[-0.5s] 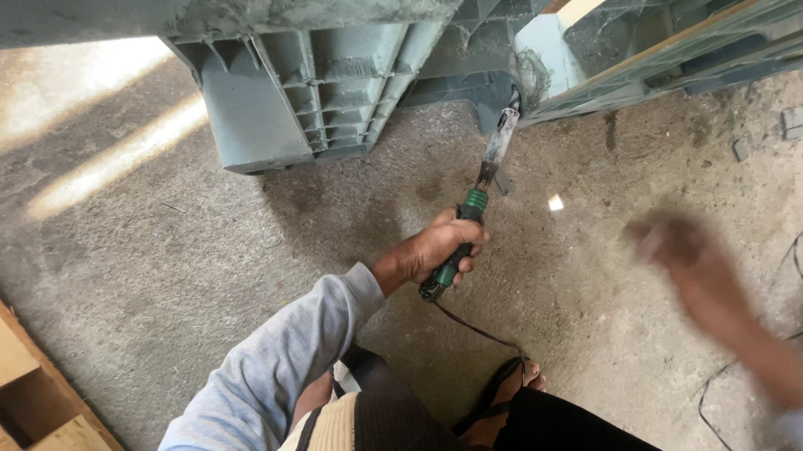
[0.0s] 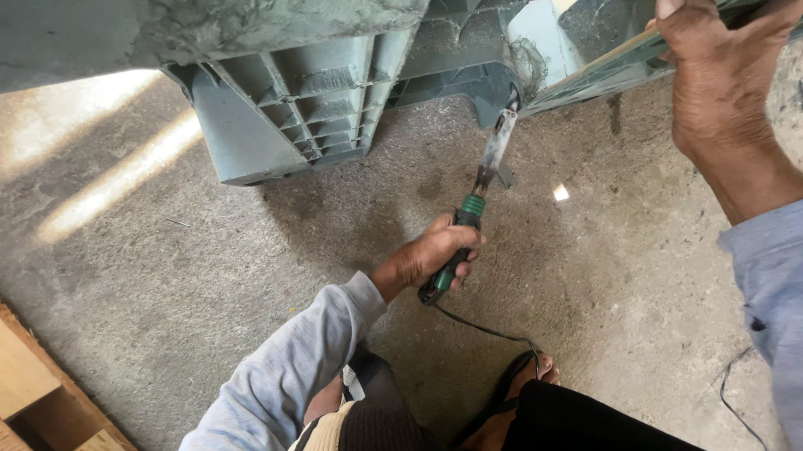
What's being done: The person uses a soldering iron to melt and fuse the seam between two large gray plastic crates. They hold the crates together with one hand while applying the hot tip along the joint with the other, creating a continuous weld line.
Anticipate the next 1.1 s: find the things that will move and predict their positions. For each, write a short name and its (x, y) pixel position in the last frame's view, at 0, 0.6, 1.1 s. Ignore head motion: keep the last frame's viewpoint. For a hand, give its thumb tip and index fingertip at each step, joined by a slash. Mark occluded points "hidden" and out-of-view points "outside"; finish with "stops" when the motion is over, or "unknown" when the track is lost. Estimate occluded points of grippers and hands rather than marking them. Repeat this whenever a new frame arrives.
left hand: (484, 239)/(473, 240) (491, 234)/(489, 230) (480, 238)/(475, 236)
right hand: (671, 31)/(703, 9) (674, 17)/(674, 23) (686, 32)/(678, 43)

